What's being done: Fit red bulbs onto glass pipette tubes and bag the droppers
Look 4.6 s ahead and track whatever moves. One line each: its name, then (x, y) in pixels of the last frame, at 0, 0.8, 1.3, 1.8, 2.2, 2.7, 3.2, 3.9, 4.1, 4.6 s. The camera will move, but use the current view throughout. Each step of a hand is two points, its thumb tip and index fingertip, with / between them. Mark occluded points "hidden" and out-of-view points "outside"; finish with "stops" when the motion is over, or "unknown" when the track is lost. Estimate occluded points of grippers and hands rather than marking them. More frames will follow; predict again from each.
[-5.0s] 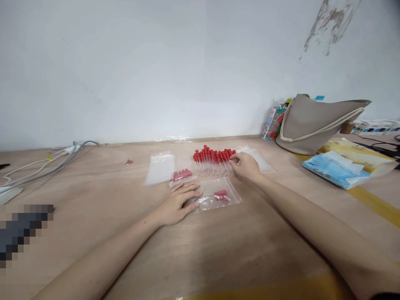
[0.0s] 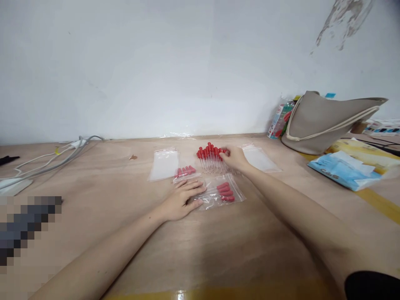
clear zip bag: (219, 192) (219, 191) (218, 192) (218, 191) (218, 191) (220, 192) (232, 186) (186, 169) stops
clear zip bag: (164, 164) (164, 164) (164, 164) (164, 164) (164, 164) (164, 164) (164, 164) (161, 162) (161, 160) (169, 155)
glass dropper with red bulb: (223, 157) (249, 155) (230, 177) (220, 186) (215, 186) hidden hidden hidden hidden hidden
left hand: (202, 202)/(208, 188) (202, 202)/(207, 189) (202, 202)/(206, 182) (202, 201)/(206, 183) (202, 201)/(206, 184) (202, 202)/(208, 188) (186, 180)/(188, 171) (164, 172)/(166, 169) (164, 171)/(166, 169) (160, 164)/(166, 160)
right hand: (222, 154)/(220, 151) (249, 148)/(253, 146) (233, 176)/(238, 173) (227, 185)/(229, 182) (225, 178)/(226, 183) (228, 176)/(232, 182) (239, 171)/(235, 173) (189, 165)/(190, 167) (191, 180)/(196, 187) (221, 149)/(218, 147)

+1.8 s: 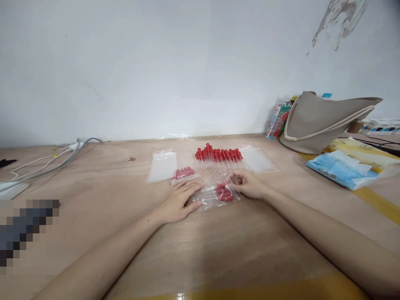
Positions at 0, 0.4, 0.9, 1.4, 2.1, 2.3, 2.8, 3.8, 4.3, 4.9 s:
clear zip bag: (216, 193) (217, 192) (218, 193) (230, 188) (184, 170) stops
clear zip bag: (163, 166) (163, 166) (163, 166) (163, 166) (159, 163) (160, 162) (167, 157) (219, 194) stops
glass dropper with red bulb: hidden hidden hidden hidden hidden hidden (221, 156) (227, 147) (245, 171) (233, 177)
left hand: (201, 203)/(205, 185) (201, 203)/(205, 185) (200, 203)/(207, 189) (184, 181)/(187, 173) (163, 174)/(165, 170) (162, 173)/(165, 170) (159, 166)/(164, 162) (204, 215)/(214, 205) (204, 215)/(214, 205) (203, 212)/(210, 194)
right hand: (226, 186)/(228, 183) (223, 179)/(224, 184) (226, 177)/(231, 183) (237, 171)/(234, 173) (187, 167)/(188, 169) (189, 182)/(194, 189) (220, 150)/(216, 148) (233, 141)/(237, 136) (248, 162)/(251, 160) (236, 175)/(240, 171)

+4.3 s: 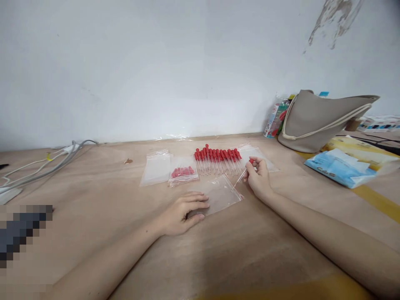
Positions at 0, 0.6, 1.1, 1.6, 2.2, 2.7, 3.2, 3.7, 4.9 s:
glass dropper with red bulb: (244, 172) (232, 178) (220, 191) (218, 194) (216, 196) (218, 197) (218, 197) (218, 197) hidden
glass dropper with red bulb: hidden hidden hidden hidden hidden (217, 156) (218, 150) (243, 173) (218, 197)
left hand: (203, 218)/(213, 207) (202, 214)/(209, 195) (200, 204)/(208, 192) (203, 208)/(209, 193) stops
right hand: (247, 162)/(250, 160) (235, 175)/(239, 172) (227, 193)/(231, 190) (225, 198)/(227, 191) (229, 191)/(226, 193) (215, 153)/(213, 153) (217, 143)/(217, 142) (248, 161)/(253, 163) (227, 166)/(225, 167)

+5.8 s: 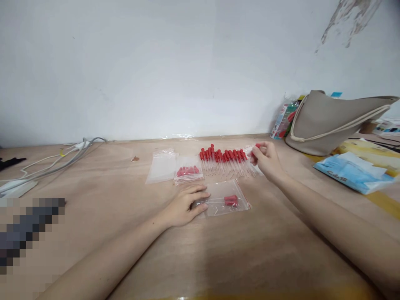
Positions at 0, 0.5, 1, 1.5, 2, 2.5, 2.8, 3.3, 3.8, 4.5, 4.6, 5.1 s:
glass dropper with red bulb: (252, 153) (236, 183) (223, 193) (223, 195) (223, 195) (223, 195) (223, 195) (223, 195) hidden hidden hidden hidden
glass dropper with red bulb: hidden hidden hidden hidden (233, 155) (248, 173) (256, 172) (243, 180) (225, 192) (220, 191) stops
glass dropper with red bulb: hidden hidden hidden hidden hidden hidden hidden hidden hidden hidden (231, 157) (239, 151)
left hand: (207, 207)/(212, 195) (206, 206)/(209, 183) (206, 206)/(209, 189) (206, 205)/(206, 200) (206, 206)/(212, 194) (206, 205)/(213, 195) (206, 206)/(213, 196) (206, 206)/(212, 195) (206, 206)/(210, 188) (205, 205)/(204, 198) (205, 205)/(203, 199) (206, 206)/(211, 193)
right hand: (251, 147)/(257, 146) (242, 181)/(246, 179) (235, 191)/(233, 193) (241, 156)/(239, 157) (229, 151)/(230, 150) (256, 160)/(259, 164) (264, 158)/(268, 163) (249, 168)/(253, 172) (234, 189)/(235, 188) (232, 155)/(231, 154) (227, 153)/(228, 153) (235, 145)/(239, 141)

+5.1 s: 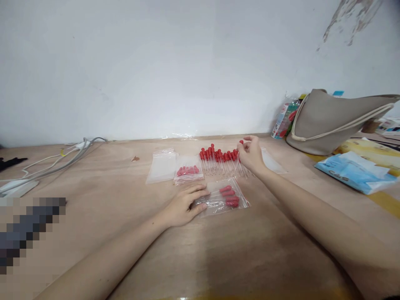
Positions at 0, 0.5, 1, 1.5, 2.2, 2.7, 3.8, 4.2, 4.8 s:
clear zip bag: (224, 197) (225, 197) (224, 196) (224, 196) (223, 196) (223, 196) (233, 170) (194, 162) (184, 165)
glass dropper with red bulb: (239, 151) (252, 174) (243, 176) (252, 172) (234, 182) (220, 187) hidden hidden hidden
right hand: (236, 145)/(239, 141) (261, 160)/(264, 158) (251, 166)/(255, 166) (261, 164)/(264, 162) (242, 179)/(245, 177) (232, 184)/(229, 183) (247, 163)/(241, 162) (199, 159)/(200, 156) (212, 195)/(216, 198)

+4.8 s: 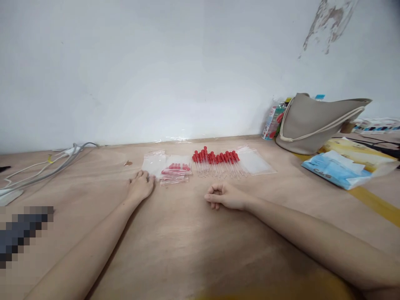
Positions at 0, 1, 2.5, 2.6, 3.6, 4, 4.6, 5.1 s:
clear zip bag: (153, 166) (216, 203) (213, 200) (213, 199) (213, 197) stops
glass dropper with red bulb: hidden hidden (245, 173) (243, 174) (225, 186) (223, 192) (213, 197) (213, 199)
left hand: (152, 176)/(151, 175) (198, 212)/(208, 200) (197, 208)/(205, 196) (197, 208)/(204, 195) (199, 210)/(204, 191) (199, 209)/(205, 190) (197, 206)/(202, 197) (196, 209)/(205, 197)
right hand: (204, 197)/(209, 200) (220, 169)/(221, 169) (241, 171)/(252, 163) (240, 172)/(250, 164) (232, 188)/(234, 185) (231, 193)/(231, 189) (223, 195)/(217, 196) (228, 180)/(227, 182)

